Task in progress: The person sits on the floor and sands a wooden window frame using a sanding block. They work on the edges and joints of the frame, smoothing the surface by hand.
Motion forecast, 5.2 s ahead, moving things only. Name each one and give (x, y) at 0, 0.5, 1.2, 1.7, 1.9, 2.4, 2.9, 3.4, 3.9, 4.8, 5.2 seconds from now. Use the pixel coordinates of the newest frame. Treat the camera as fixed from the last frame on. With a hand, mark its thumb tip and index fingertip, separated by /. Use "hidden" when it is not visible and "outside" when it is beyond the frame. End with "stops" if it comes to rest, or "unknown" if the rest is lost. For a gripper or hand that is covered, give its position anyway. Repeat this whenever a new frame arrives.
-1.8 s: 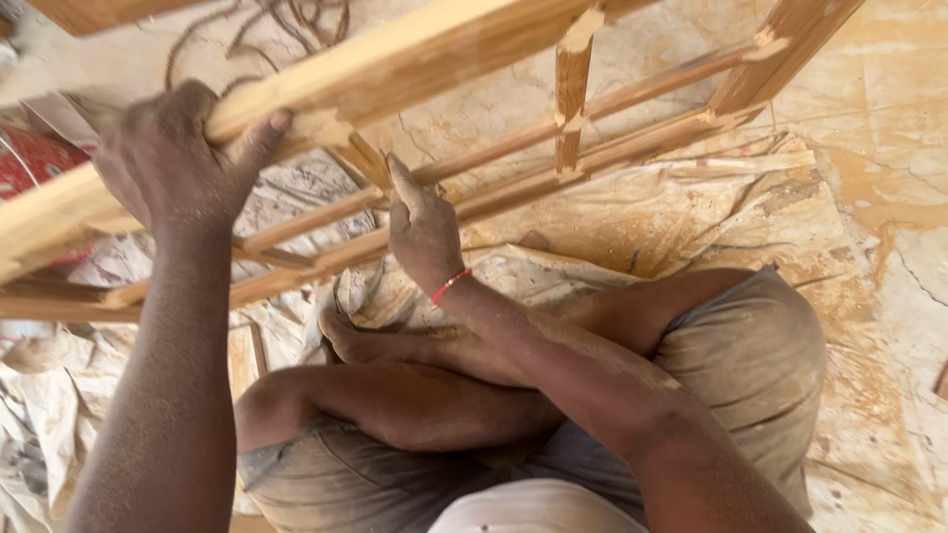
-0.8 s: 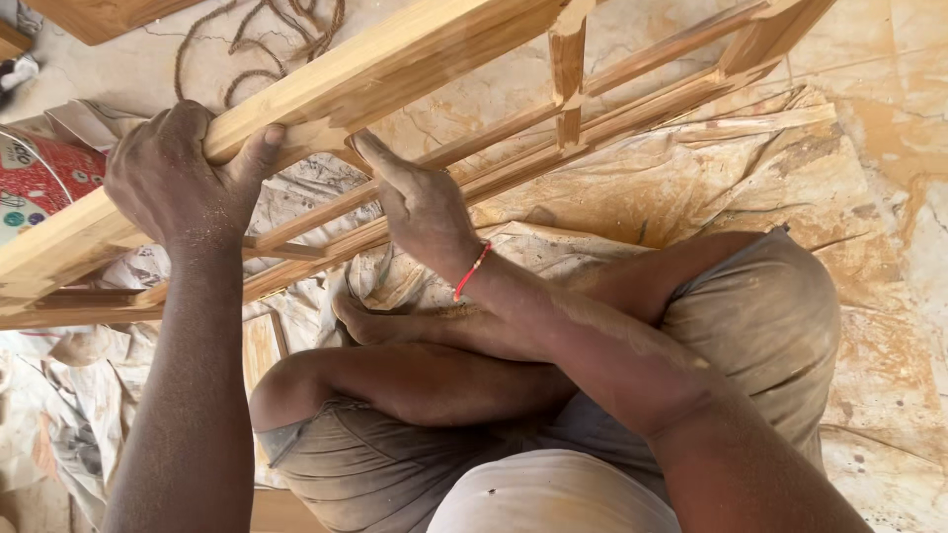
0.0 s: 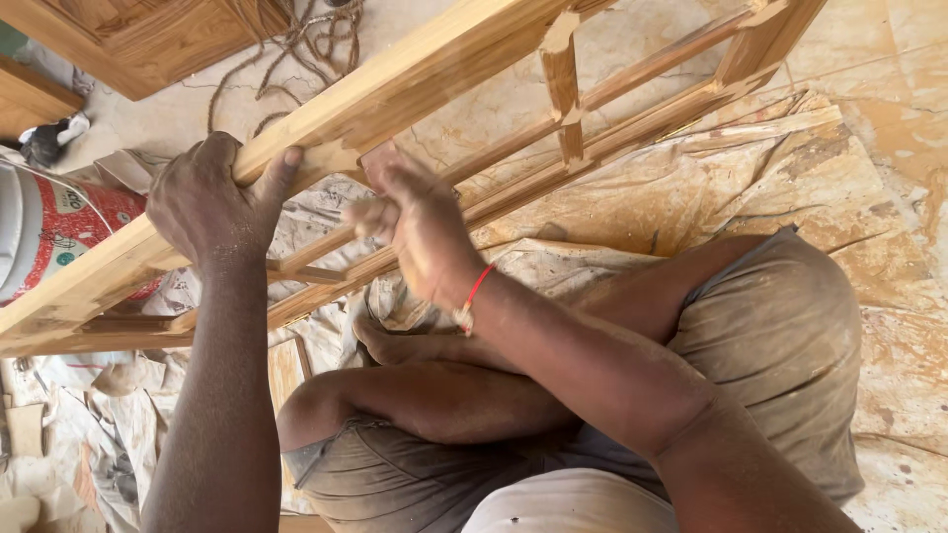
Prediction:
wooden window frame: (370, 181) (374, 169) (375, 182) (377, 176) (385, 177) (373, 176) (376, 176) (375, 162) stops
small reddish sanding block: (381, 161) (418, 136) (496, 101) (452, 120) (537, 76) (489, 81) (523, 69) (490, 69) (421, 118) (383, 153) (415, 154)
left hand: (294, 143)/(237, 183) (292, 145)/(235, 158) (288, 148)/(230, 171) (292, 146)/(227, 165) (291, 155)/(229, 174) (289, 151)/(232, 165) (295, 147)/(234, 166) (294, 129)/(233, 163) (306, 130)/(242, 159) stops
right hand: (397, 148)/(382, 140) (435, 125)/(428, 123) (508, 92)/(506, 76) (478, 100)/(467, 84) (508, 68)/(507, 55) (500, 74)/(490, 56) (500, 76)/(507, 69) (487, 73)/(474, 77) (425, 103)/(399, 80) (398, 156)/(385, 155) (404, 168)/(409, 154)

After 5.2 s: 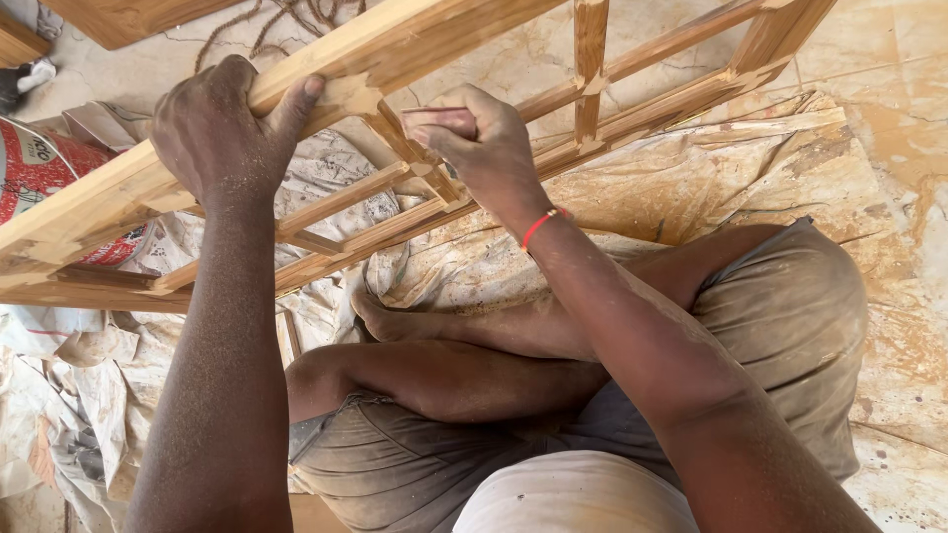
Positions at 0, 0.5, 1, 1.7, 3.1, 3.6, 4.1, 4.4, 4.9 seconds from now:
small reddish sanding block: (438, 123) (422, 108) (426, 93) (426, 116) (419, 106) hidden hidden hidden hidden
left hand: (314, 96)/(255, 116) (318, 100)/(253, 116) (312, 104)/(252, 116) (325, 99)/(258, 124) (312, 103)/(256, 128) (306, 106)/(253, 126) (305, 100)/(247, 125) (301, 92)/(244, 134) (313, 104)/(248, 139)
right hand: (426, 137)/(432, 123) (388, 109)/(411, 116) (402, 108)/(418, 109) (397, 127)/(408, 127) (384, 120)/(389, 74) (410, 155)/(435, 128) (401, 140)/(433, 121) (422, 149)/(435, 134) (414, 161)/(439, 148)

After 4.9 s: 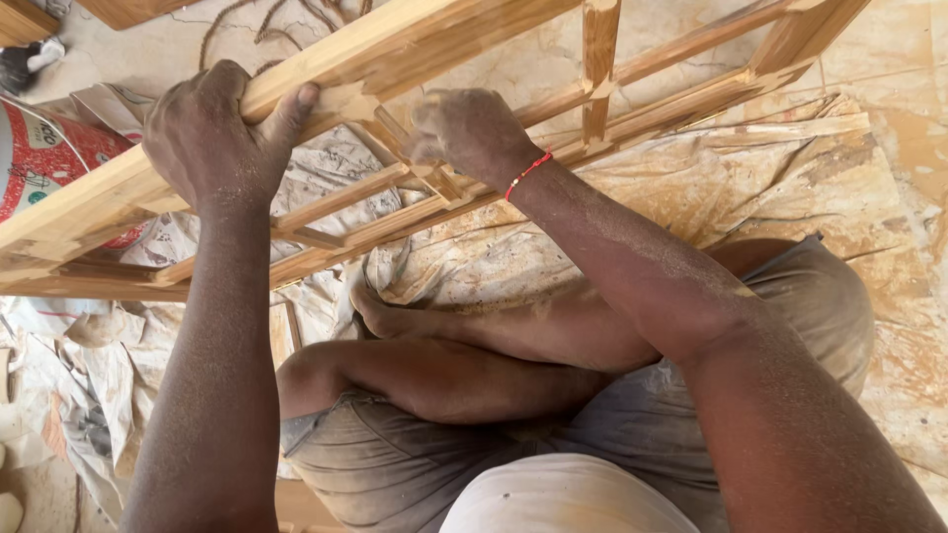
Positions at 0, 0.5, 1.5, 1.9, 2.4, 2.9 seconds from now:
small reddish sanding block: hidden hidden (442, 145) (479, 152) (483, 152) (540, 130)
left hand: (314, 105)/(246, 137) (318, 100)/(260, 119) (338, 89)/(264, 93) (358, 79)/(279, 63) (355, 79)/(277, 58) (355, 81)/(278, 48)
right hand: (415, 165)/(442, 153) (428, 167)/(446, 151) (436, 161)/(462, 160) (461, 148)/(471, 158) (479, 143)/(482, 162) (528, 124)/(526, 129)

